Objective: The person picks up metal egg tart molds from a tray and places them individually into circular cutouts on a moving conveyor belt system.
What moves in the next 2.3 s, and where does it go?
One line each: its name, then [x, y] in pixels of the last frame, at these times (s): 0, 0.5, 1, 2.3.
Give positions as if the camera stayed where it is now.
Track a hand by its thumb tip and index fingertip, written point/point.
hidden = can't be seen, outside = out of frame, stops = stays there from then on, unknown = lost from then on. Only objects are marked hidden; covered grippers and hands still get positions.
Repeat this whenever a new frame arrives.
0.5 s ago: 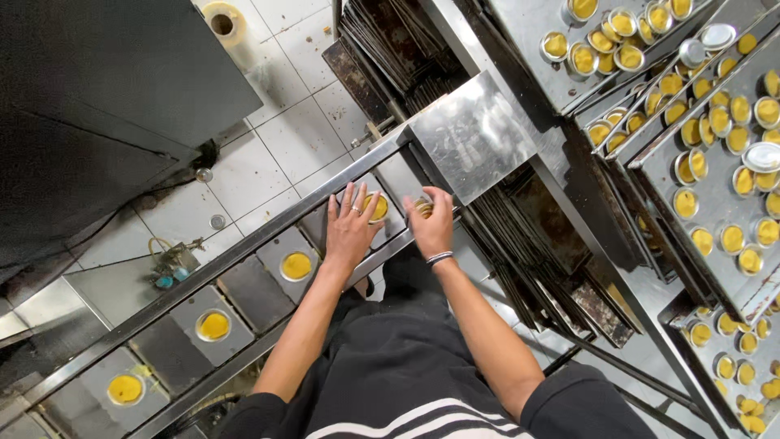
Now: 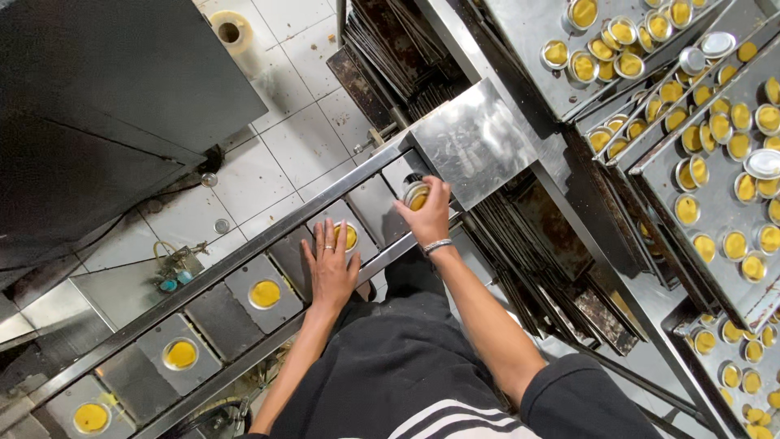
metal egg tart mold with yellow filling: [344, 235] [295, 270] stops
metal egg tart mold with yellow filling: [417, 195] [373, 214] stops
small stack of metal egg tart molds: [420, 200] [401, 215] [405, 235] [412, 226]
left hand: [358, 261]/[346, 229] [356, 245]/[355, 222] [394, 237]/[400, 227] [340, 246]/[339, 226]
right hand: [395, 210]/[423, 186] [377, 223]/[399, 198] [389, 239]/[404, 227] [429, 213]/[412, 212]

